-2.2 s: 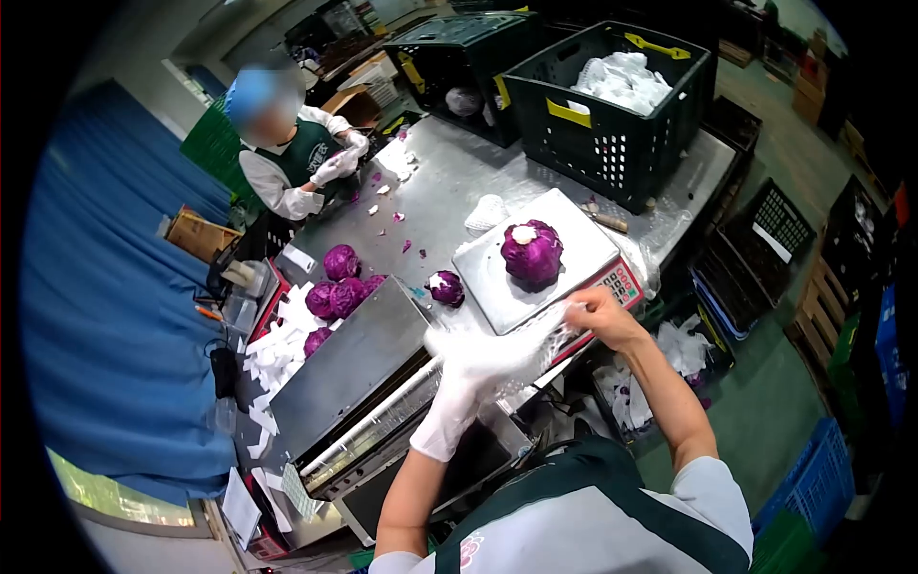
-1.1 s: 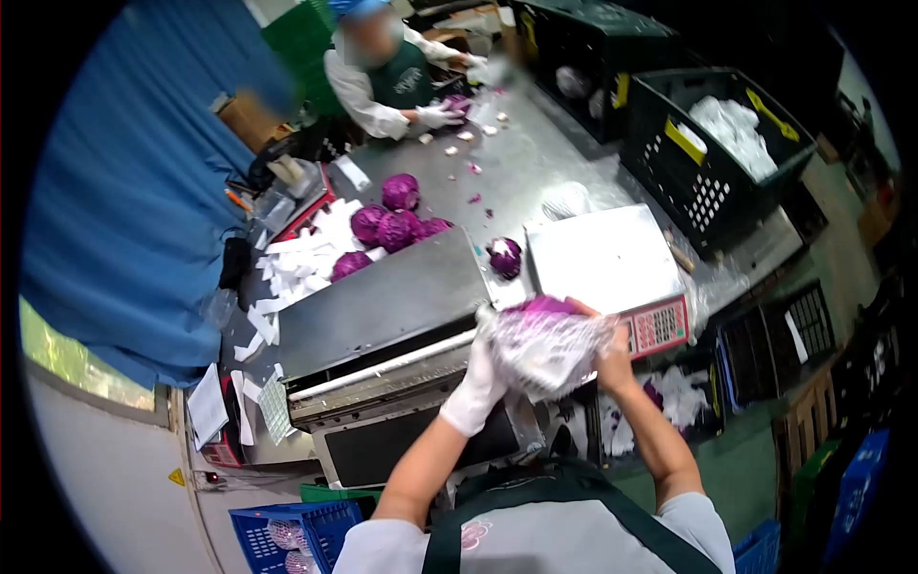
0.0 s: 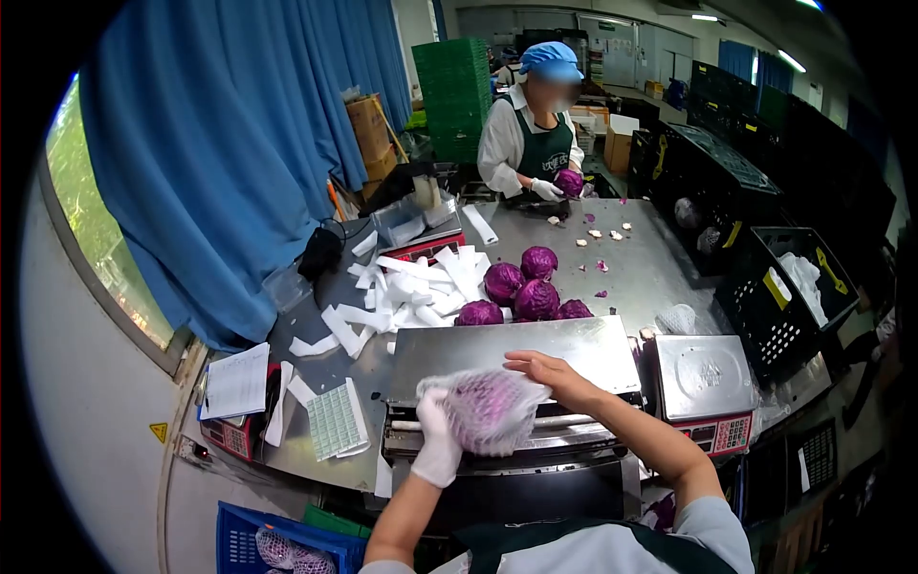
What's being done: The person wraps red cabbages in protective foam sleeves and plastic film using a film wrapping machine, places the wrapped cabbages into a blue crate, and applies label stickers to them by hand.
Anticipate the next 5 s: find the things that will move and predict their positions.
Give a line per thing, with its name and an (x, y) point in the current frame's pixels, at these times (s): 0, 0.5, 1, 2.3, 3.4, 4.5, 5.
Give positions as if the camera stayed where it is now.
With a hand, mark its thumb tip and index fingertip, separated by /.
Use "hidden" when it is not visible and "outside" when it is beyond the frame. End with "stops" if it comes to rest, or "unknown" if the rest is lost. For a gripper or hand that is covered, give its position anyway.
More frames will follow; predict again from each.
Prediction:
red cabbage: (488, 408) (512, 360) (518, 358) (538, 508) (562, 532) (432, 560) outside
white foam net sleeve: (483, 410) (512, 361) (518, 357) (536, 510) (562, 533) (431, 562) outside
clear plastic film sheet: hidden hidden (532, 436) (537, 496) (562, 527) (435, 558) outside
left hand: (448, 392)/(467, 377) (465, 346)/(468, 344) (473, 443)/(471, 442) (506, 480)/(520, 503) (545, 494)/(565, 477) (390, 567)/(417, 543) outside
right hand: (523, 374)/(508, 361) (557, 346)/(556, 350) (596, 441)/(586, 436) (562, 469)/(546, 512) (579, 497)/(587, 494) (432, 516)/(422, 520) (464, 541)/(462, 541)

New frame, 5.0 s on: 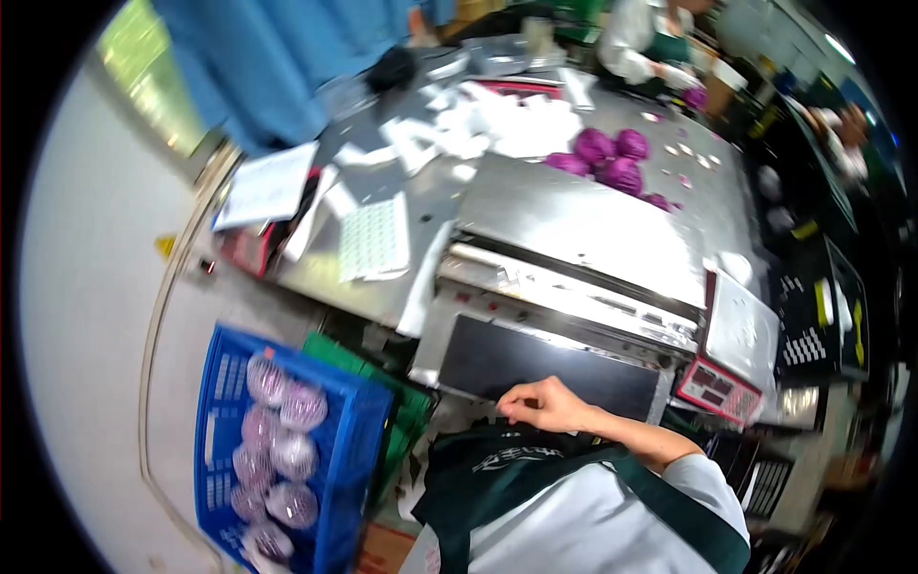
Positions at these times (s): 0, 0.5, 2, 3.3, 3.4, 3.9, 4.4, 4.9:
red cabbage: (618, 175) (618, 175) (632, 159) (760, 322) (761, 323) stops
white foam net sleeve: hidden hidden hidden hidden hidden (708, 246) (743, 434) (773, 378)
left hand: (252, 535)/(257, 530) (231, 429)/(217, 425) (523, 365)/(520, 349) (455, 137)/(463, 124) (465, 129)/(474, 117) (668, 228)/(684, 214) (711, 356)/(709, 341) (763, 354)/(759, 349)
right hand: (507, 409)/(501, 409) (587, 381)/(580, 376) (646, 151)/(635, 155) (747, 334)/(782, 321) (748, 334)/(783, 321) (738, 317)/(769, 290) (720, 340)/(728, 335) (725, 382)/(729, 374)

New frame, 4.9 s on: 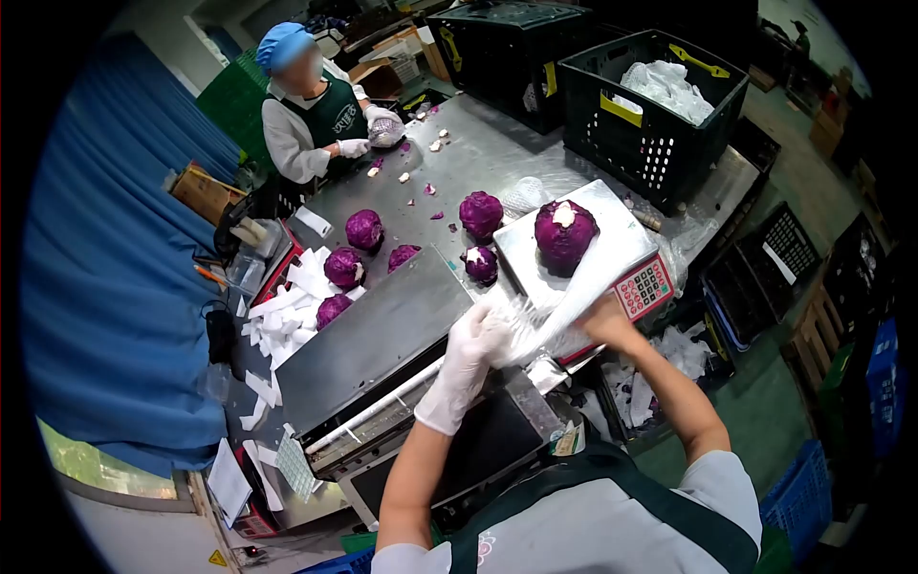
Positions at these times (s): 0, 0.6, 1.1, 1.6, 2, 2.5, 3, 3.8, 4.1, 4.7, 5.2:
red cabbage: (565, 232) (571, 261) (438, 464) (329, 470) (318, 369) (318, 378) (318, 378) (393, 433) (439, 474) (452, 466) (466, 503)
white foam net sleeve: (562, 309) (583, 268) (405, 484) (319, 472) (315, 372) (318, 378) (318, 378) (393, 435) (439, 474) (451, 467) (467, 505)
clear plastic film sheet: hidden hidden hidden hidden hidden (369, 420) (294, 458) (372, 431) (417, 463) (438, 474) (458, 508)
left hand: (505, 322)/(506, 315) (529, 256)/(532, 250) (381, 440)/(422, 417) (314, 463)/(327, 437) (304, 364)/(314, 353) (333, 438)/(337, 430) (256, 485)/(259, 486) (365, 467)/(371, 462) (399, 478)/(424, 509) (382, 483)/(383, 482) (420, 467)/(449, 459)
right hand: (573, 323)/(571, 311) (598, 263)/(588, 250) (437, 417)/(420, 421) (368, 428)/(367, 401) (328, 340)/(355, 334) (417, 390)/(405, 388) (375, 431)/(379, 437) (383, 435)/(402, 411) (431, 441)/(454, 477) (489, 416)/(506, 425) (468, 463)/(478, 464)

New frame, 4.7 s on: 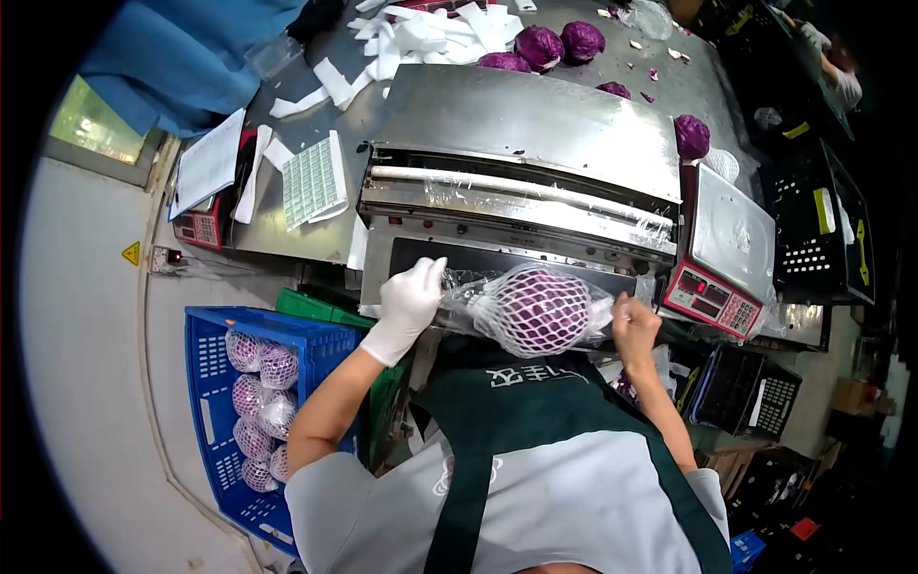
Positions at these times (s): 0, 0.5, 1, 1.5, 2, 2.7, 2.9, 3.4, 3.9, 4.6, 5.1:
red cabbage: (536, 310) (546, 364) (534, 432) (537, 366) (255, 401) hidden hidden hidden hidden hidden hidden
red cabbage: (690, 138) (690, 138) (690, 138) (690, 138) (690, 138) (690, 138) (690, 138) (691, 130) (747, 195) (755, 230) (756, 234)
white foam net sleeve: (535, 310) (545, 367) (534, 433) (537, 366) (255, 401) hidden hidden hidden hidden hidden hidden
white foam net sleeve: (333, 82) (333, 82) (333, 82) (333, 82) (333, 82) (333, 82) (333, 82) (333, 82) (333, 82) (329, 76) outside
clear plastic film sheet: (526, 309) (546, 367) (535, 445) (533, 370) (249, 406) hidden hidden hidden hidden hidden hidden
left hand: (451, 272)/(448, 272) (559, 296)/(586, 309) (570, 365)/(591, 368) (463, 362)/(499, 334) (228, 425)/(227, 405) (388, 276)/(386, 262) (497, 284)/(503, 268) (493, 279)/(499, 270) (490, 276)/(498, 265) (353, 99)/(339, 85) (400, 62)/(414, 38)
right hand: (621, 296)/(623, 315) (600, 329)/(615, 338) (431, 447)/(444, 428) (545, 292)/(515, 325) (442, 323)/(437, 318) (643, 236)/(642, 226) (694, 165)/(703, 154) (700, 114)/(694, 123) (766, 191)/(757, 181) (759, 232)/(773, 232) (751, 196)/(749, 178)

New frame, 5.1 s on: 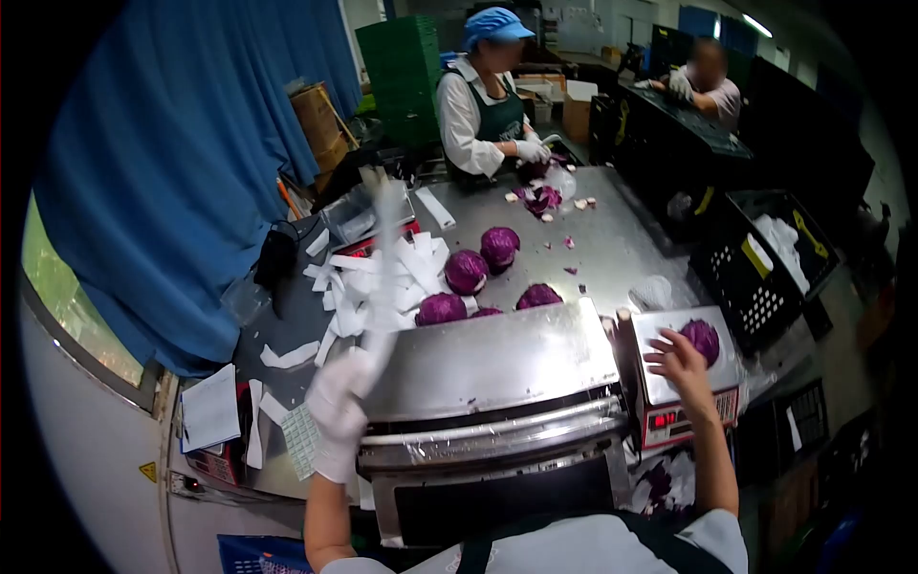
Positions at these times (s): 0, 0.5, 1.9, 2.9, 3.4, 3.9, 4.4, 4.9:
red cabbage: (699, 342) (699, 342) (686, 355) (495, 490) (466, 368) (454, 386) stops
white foam net sleeve: (384, 280) (562, 471) (686, 349) (493, 491) (457, 367) (455, 386) stops
clear plastic film sheet: hidden hidden hidden hidden hidden (477, 442) (494, 470) (457, 390)
left hand: (357, 385)/(360, 367) (479, 527)/(483, 505) (681, 323)/(666, 327) (445, 465)/(483, 448) (430, 359)/(438, 349) (415, 438)/(420, 420) (418, 481)/(418, 486) (434, 426)/(416, 360)
right hand: (663, 354)/(662, 330) (630, 423)/(626, 415) (714, 352)/(702, 353) (531, 438)/(526, 445) (476, 355)/(474, 335) (549, 423)/(536, 415) (582, 469)/(575, 467) (480, 415)/(475, 344)

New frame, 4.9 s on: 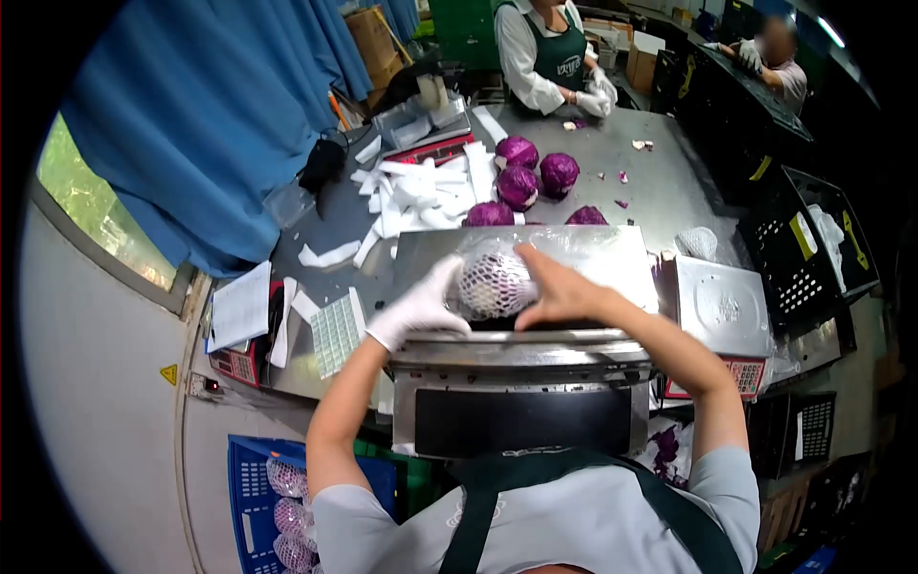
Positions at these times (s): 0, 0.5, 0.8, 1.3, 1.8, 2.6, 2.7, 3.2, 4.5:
red cabbage: (495, 283) (534, 336) (537, 432) (545, 441) (567, 447) (585, 514) (577, 509) (418, 495) hidden
white foam net sleeve: (495, 283) (534, 336) (537, 432) (544, 441) (564, 449) (586, 515) (578, 509) (419, 494) hidden
clear plastic film sheet: (499, 287) (534, 333) (550, 413) (552, 426) (567, 445) (585, 513) (578, 509) (420, 494) hidden
left hand: (469, 324)/(461, 253) (505, 339)/(502, 328) (505, 407)/(500, 446) (486, 436)/(490, 433) (542, 406)/(542, 407) (561, 464)/(577, 461) (531, 460)/(548, 459) (373, 495)/(399, 478) (331, 546)/(322, 541)
right hand: (519, 314)/(524, 241) (550, 348)/(559, 310) (558, 403)/(538, 434) (594, 430)/(599, 449) (589, 430)/(592, 421) (547, 517)/(525, 527) (567, 471)/(546, 499) (421, 459)/(415, 449) (527, 447)/(521, 446)

